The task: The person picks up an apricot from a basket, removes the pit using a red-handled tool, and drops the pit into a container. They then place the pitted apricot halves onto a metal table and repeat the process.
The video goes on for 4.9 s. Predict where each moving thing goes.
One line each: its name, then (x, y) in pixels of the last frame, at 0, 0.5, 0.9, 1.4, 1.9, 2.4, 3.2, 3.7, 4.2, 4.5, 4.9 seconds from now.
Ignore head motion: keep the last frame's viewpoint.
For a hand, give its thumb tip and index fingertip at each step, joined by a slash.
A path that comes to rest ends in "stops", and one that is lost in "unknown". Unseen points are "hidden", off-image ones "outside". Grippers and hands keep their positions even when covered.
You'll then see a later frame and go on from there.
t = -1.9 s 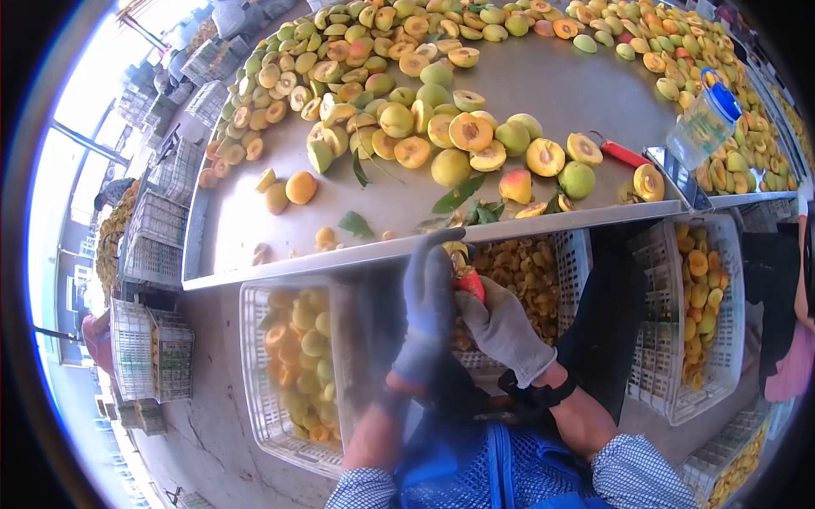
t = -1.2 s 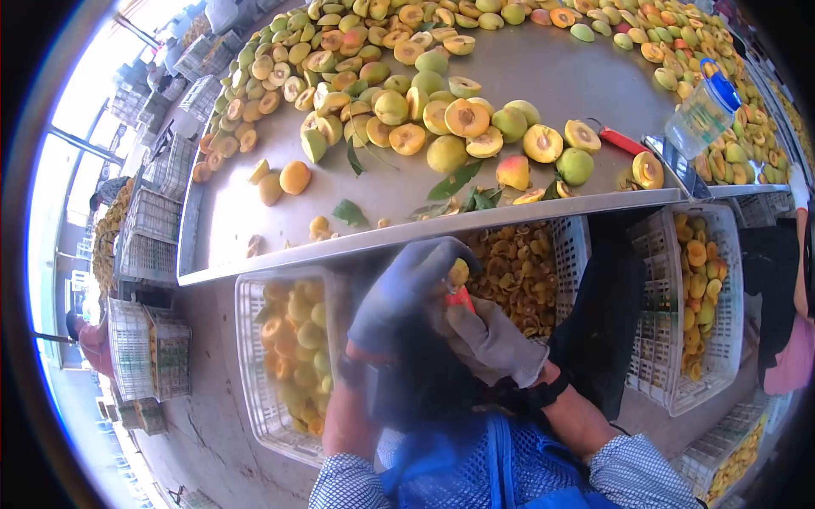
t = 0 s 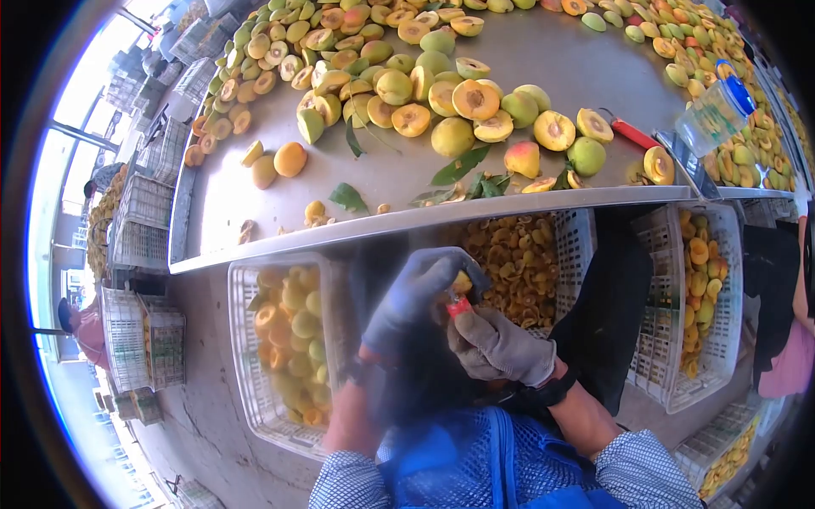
red-handled pitting tool: (458, 307) (461, 308) (464, 316) (476, 322) (496, 293) (510, 283) (514, 289) (499, 296) (493, 300) (494, 286) (486, 304)
yellow apricot half: (461, 281) (467, 288) (472, 288) (483, 288) hidden hidden hidden hidden hidden hidden hidden
yellow apricot half: (452, 136) (452, 136) (452, 136) (452, 136) (452, 136) (451, 128) (489, 256) (500, 265) (498, 269) (494, 255) (500, 277)
left hand: (467, 270)/(481, 280) (472, 270)/(483, 285) (467, 271)/(486, 286) (462, 264)/(500, 286) (347, 286)/(344, 279) (460, 147)/(442, 116) (459, 234)/(488, 218) (485, 237)/(500, 237) (507, 254)/(510, 252) (488, 243)/(499, 231) (494, 246)/(510, 268)
right hand: (463, 312)/(463, 351) (464, 314)/(464, 353) (475, 309)/(466, 349) (491, 347)/(468, 357) (503, 292)/(496, 318) (505, 291)/(492, 313) (499, 308)/(502, 293) (484, 306)/(480, 301) (484, 313)/(470, 336) (499, 287)/(489, 332) (500, 307)/(488, 339)

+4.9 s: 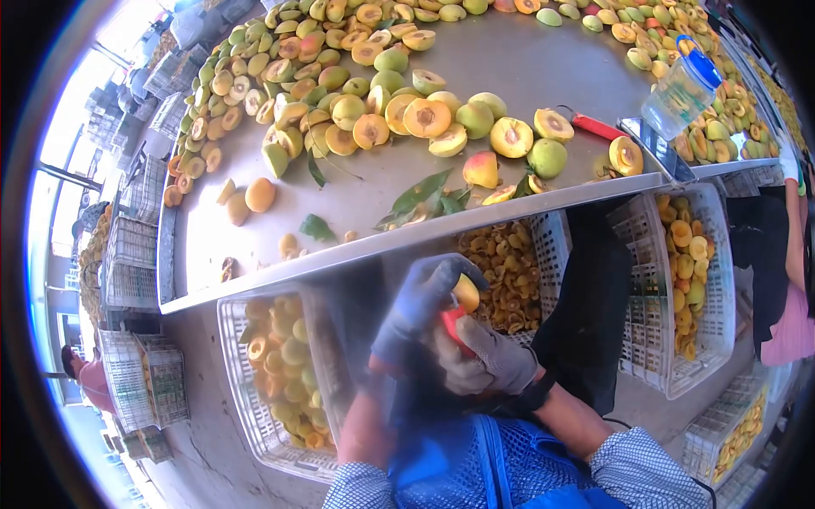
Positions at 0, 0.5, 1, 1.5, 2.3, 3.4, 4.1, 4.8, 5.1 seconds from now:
red-handled pitting tool: (453, 321) (495, 305) (501, 293) (487, 301) (456, 312) (482, 327) hidden hidden hidden
red-blushed apricot half: (480, 169) (480, 169) (486, 167) (432, 270) (451, 284) (416, 287) (402, 323) (395, 341) (409, 347)
left hand: (455, 263)/(477, 281) (323, 304)/(316, 295) (498, 181)/(483, 156) (410, 256)/(434, 236) (436, 263)/(457, 274) (364, 254)/(427, 266) (382, 344)/(379, 337) (396, 351)/(401, 347) (399, 345)/(403, 341)
right hand: (467, 322)/(459, 355) (499, 304)/(487, 331) (496, 304)/(490, 326) (480, 310)/(481, 317) (439, 329)/(441, 333) (484, 316)/(477, 349) (449, 312)/(450, 332) (478, 331)/(481, 324) (480, 333)/(482, 327)

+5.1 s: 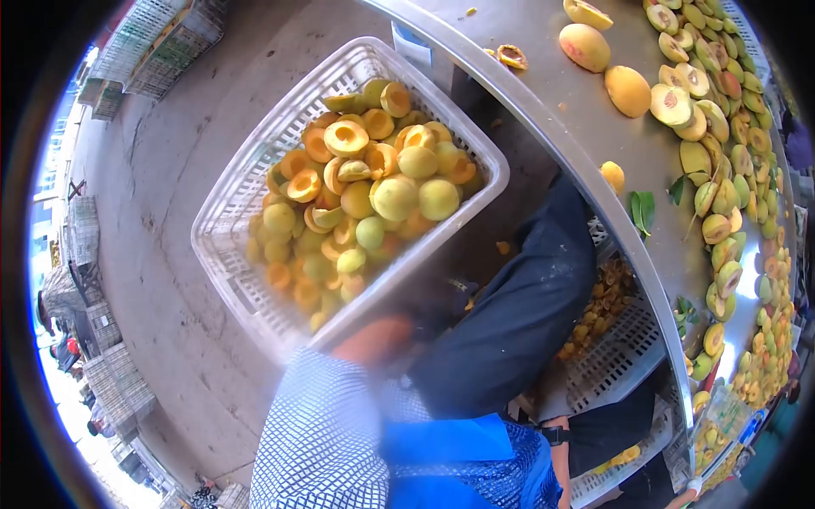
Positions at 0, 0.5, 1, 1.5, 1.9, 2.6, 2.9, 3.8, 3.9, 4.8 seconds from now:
red-handled pitting tool: hidden hidden (551, 338) (552, 339) (550, 345) (555, 342) (580, 365) (647, 417) (640, 411) (612, 388)
orange apricot half: (628, 90) (628, 90) (628, 90) (628, 90) (628, 90) (631, 92) (632, 102) (627, 334) (628, 332) (608, 333)
white plastic basket of apricot halves: (350, 197) (350, 197) (350, 197) (340, 206) (351, 220) (387, 269) stops
left hand: (463, 289)/(465, 284) (447, 324)/(457, 298) (418, 274)/(408, 243) (406, 274)/(401, 257) (418, 299)/(407, 289) (666, 140)/(678, 99) (685, 169)/(685, 119) (670, 402)/(676, 366) (668, 396)/(673, 363) (659, 356)/(649, 356)
right hand: (537, 367)/(538, 361) (540, 357)/(543, 348) (541, 345)/(533, 351) (545, 343)/(534, 351) (542, 349)/(531, 352) (550, 351)/(545, 350) (567, 371)/(556, 372) (639, 426)/(620, 422) (635, 420)/(617, 414) (606, 396)/(601, 376)

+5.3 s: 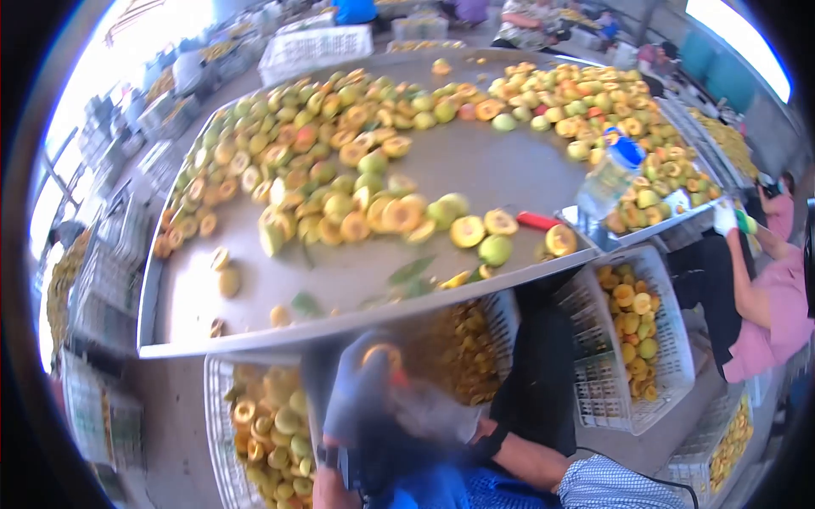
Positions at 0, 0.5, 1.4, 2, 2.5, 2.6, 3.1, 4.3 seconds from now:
red-handled pitting tool: (399, 378) (398, 389) (413, 394) (424, 375) (384, 371) (377, 369) (386, 362) (442, 367)
orange apricot half: (381, 356) (377, 362) (420, 361) hidden hidden hidden hidden hidden
yellow-orange apricot half: (228, 281) (228, 281) (228, 281) (225, 281) (282, 328) (316, 338) (375, 340) hidden
left hand: (387, 349)/(393, 345) (397, 356)/(399, 355) (370, 339)/(414, 344) (232, 294)/(215, 278) (256, 325)/(269, 304) (278, 330)/(295, 310) (353, 329)/(369, 322) (283, 366)/(282, 355)
right hand: (392, 388)/(393, 406) (396, 394)/(395, 422) (419, 393)/(421, 421) (423, 386)/(429, 402) (381, 381)/(380, 383) (372, 382)/(376, 381) (379, 371)/(383, 369) (449, 359)/(437, 386)

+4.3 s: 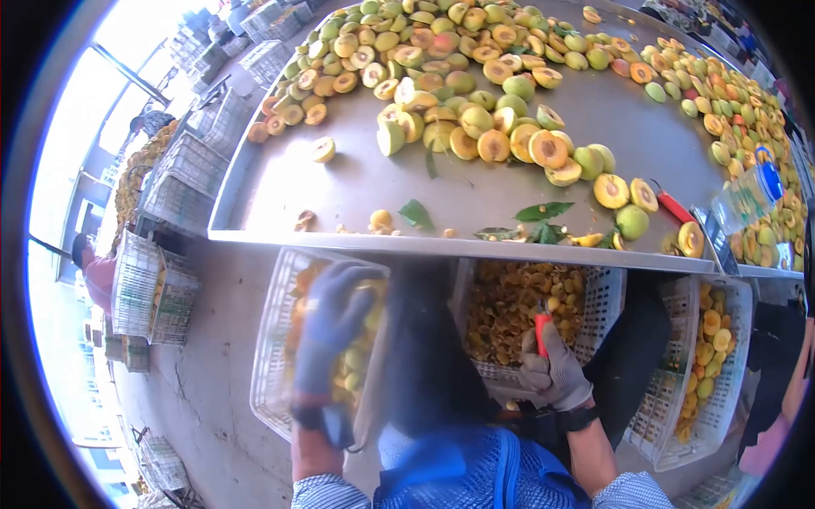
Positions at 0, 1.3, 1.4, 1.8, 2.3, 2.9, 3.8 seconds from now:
red-handled pitting tool: (542, 330) (491, 314) (496, 321) (496, 321) (494, 329) (496, 321) (509, 360)
pale yellow apricot half: (322, 149) (480, 286) (487, 292) (488, 295) (493, 302) (505, 296) (504, 308)
left hand: (377, 282)/(377, 268) (448, 263)/(466, 252) (456, 268)/(478, 253) (466, 270)/(491, 272) (489, 277)/(502, 288) (509, 276)/(515, 278) (468, 265)/(512, 289)
right hand: (553, 324)/(530, 347) (483, 326)/(481, 320) (486, 330)/(487, 325) (486, 329)/(488, 325) (481, 339)/(471, 337) (491, 328)/(477, 355) (530, 346)/(507, 379)

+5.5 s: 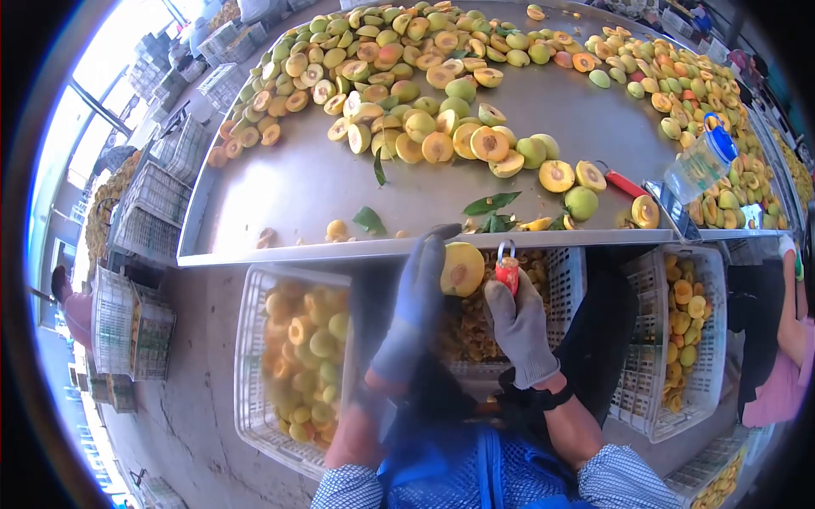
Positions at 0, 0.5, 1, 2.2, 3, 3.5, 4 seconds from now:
red-handled pitting tool: (507, 274) (478, 317) (474, 324) (465, 319) (471, 313) stops
green-yellow apricot half: (461, 268) (455, 285) (453, 296) (456, 289) (462, 280) (464, 284) (463, 278)
left hand: (436, 239)/(455, 236) (440, 267)/(445, 258) (434, 275)/(454, 260) (456, 277)/(465, 270) (466, 285)/(474, 267) (468, 272)/(474, 274) (477, 277)/(481, 274)
right hand: (491, 280)/(492, 282) (466, 326)/(465, 327) (464, 332)/(459, 330) (451, 328)/(446, 331) (459, 318)/(453, 343) (452, 324)/(451, 343) (451, 325)/(452, 346)

